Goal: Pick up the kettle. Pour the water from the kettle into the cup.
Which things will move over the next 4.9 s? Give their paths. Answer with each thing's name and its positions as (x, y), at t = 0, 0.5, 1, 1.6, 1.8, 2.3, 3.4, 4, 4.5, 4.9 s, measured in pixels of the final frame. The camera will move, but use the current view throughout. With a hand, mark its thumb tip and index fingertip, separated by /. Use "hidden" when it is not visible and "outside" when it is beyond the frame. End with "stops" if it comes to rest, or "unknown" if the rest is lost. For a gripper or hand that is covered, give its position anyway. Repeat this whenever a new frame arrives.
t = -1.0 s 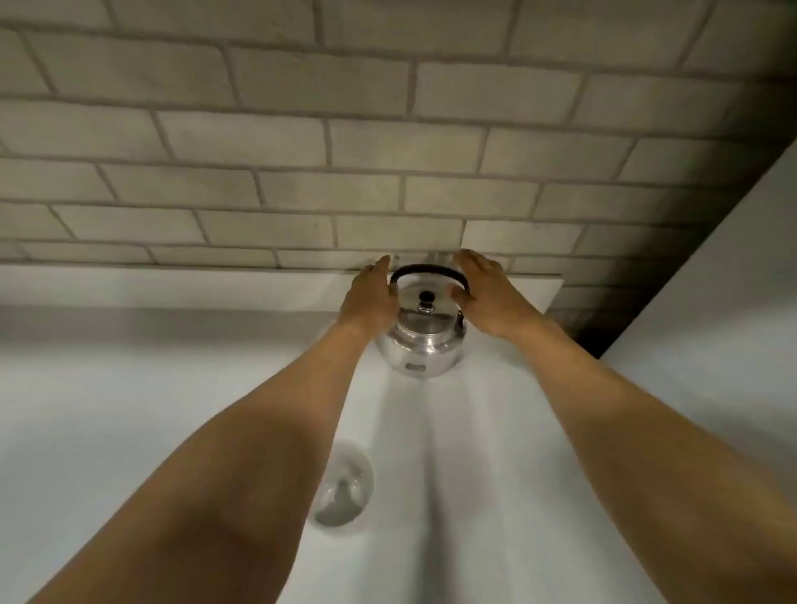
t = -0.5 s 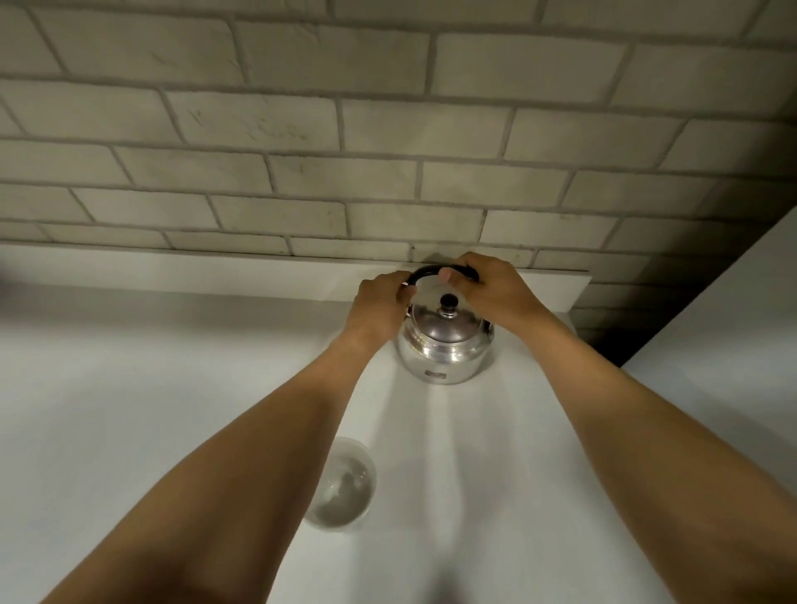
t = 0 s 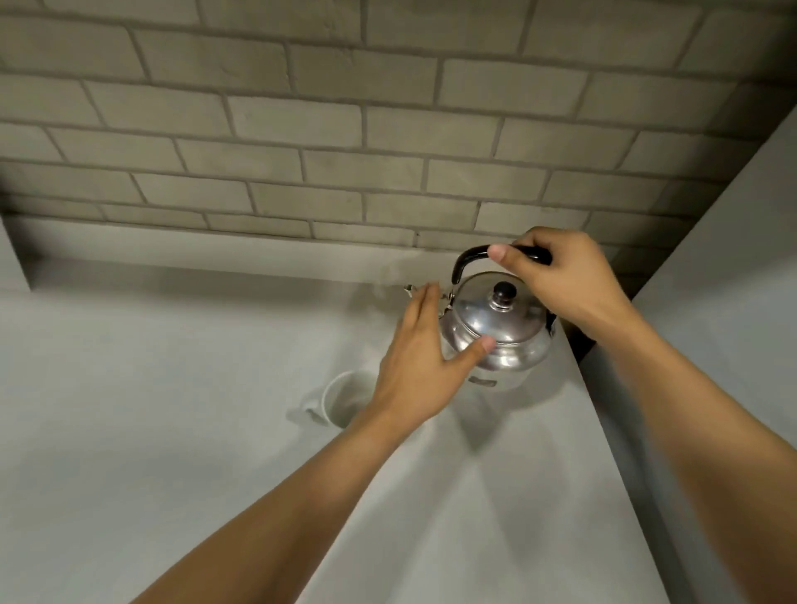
silver kettle with black handle: (498, 326) (497, 422) (490, 431) (488, 412) (490, 409) (493, 404) (493, 396) stops
left hand: (489, 335)/(433, 279) (500, 446)/(447, 366) (487, 448)/(445, 378) (469, 432)/(437, 385) (468, 424)/(438, 384) (470, 419)/(440, 380) (469, 413)/(438, 373) (470, 413)/(427, 368) (477, 413)/(436, 371) (469, 409)/(435, 368)
right hand: (493, 243)/(506, 262) (484, 345)/(502, 363) (446, 352)/(472, 362) (398, 346)/(418, 344) (386, 344)/(406, 339) (375, 344)/(397, 336) (359, 345)/(388, 333) (357, 348)/(386, 330) (360, 347)/(390, 329) (351, 343)/(386, 331)

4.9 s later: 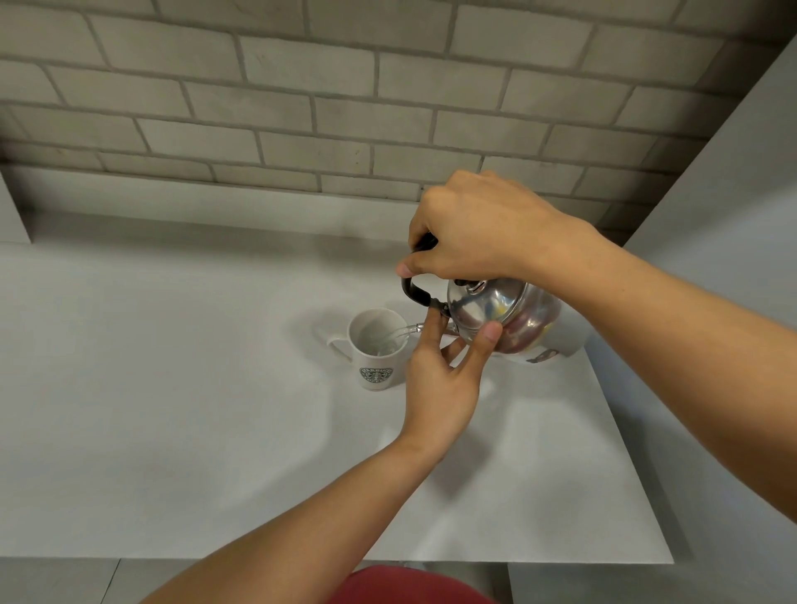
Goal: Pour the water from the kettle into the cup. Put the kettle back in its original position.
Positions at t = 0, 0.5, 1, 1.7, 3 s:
silver kettle with black handle: (513, 306) (512, 305) (501, 332) (517, 320) (443, 247)
left hand: (493, 319)/(460, 289) (494, 320)/(455, 295) (491, 341)/(467, 309) (475, 276)/(476, 264) (414, 217)/(412, 218)
right hand: (391, 260)/(419, 253) (393, 261)/(419, 254) (437, 261)/(446, 259) (530, 248)/(528, 245) (483, 219)/(473, 214)

